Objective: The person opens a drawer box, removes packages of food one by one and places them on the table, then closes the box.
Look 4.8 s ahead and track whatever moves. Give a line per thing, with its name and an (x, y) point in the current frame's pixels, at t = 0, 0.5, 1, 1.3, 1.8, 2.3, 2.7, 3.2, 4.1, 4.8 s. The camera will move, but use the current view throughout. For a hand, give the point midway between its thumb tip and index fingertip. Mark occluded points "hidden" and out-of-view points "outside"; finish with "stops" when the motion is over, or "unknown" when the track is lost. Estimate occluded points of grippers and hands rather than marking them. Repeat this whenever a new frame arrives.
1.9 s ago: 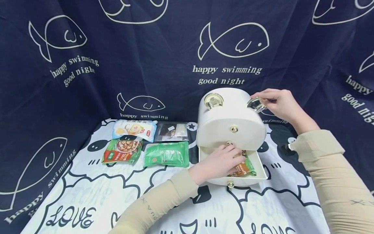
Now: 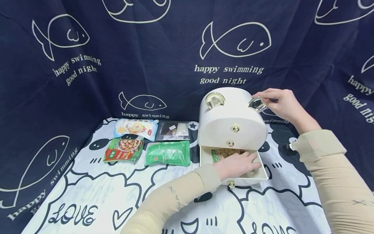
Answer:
green and brown soup packet: (233, 161) (229, 159) (225, 158) (223, 157) (221, 157) (218, 156) (215, 156) (211, 156) (204, 157) (192, 156)
left hand: (259, 169) (255, 164) (249, 161) (246, 160) (244, 159) (244, 160) (241, 160) (236, 159) (226, 158) (209, 161)

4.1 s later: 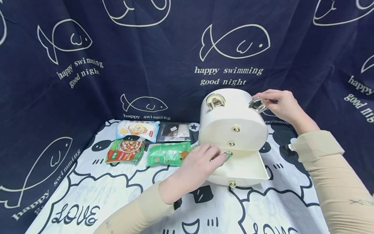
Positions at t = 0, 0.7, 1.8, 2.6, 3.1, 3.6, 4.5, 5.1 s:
green and brown soup packet: (203, 157) (191, 155) (169, 158) (165, 165) (165, 171) (165, 174) (164, 176) (165, 178)
left hand: (226, 158) (209, 161) (186, 165) (183, 174) (184, 179) (185, 187) (183, 192) (192, 191)

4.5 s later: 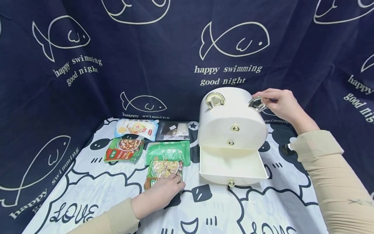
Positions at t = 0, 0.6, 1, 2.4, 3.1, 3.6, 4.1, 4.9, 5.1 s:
left hand: (182, 191) (191, 190) (203, 191) (231, 188) (243, 190) (245, 192) (244, 193) (243, 187) (242, 184)

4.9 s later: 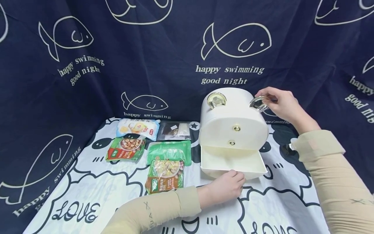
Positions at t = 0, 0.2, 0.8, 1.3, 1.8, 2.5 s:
white drawer with gold knob: (233, 163) (232, 161) (231, 157) (230, 154) (229, 152) (230, 151)
left hand: (244, 186) (242, 184) (239, 173) (238, 168) (236, 163) (236, 160)

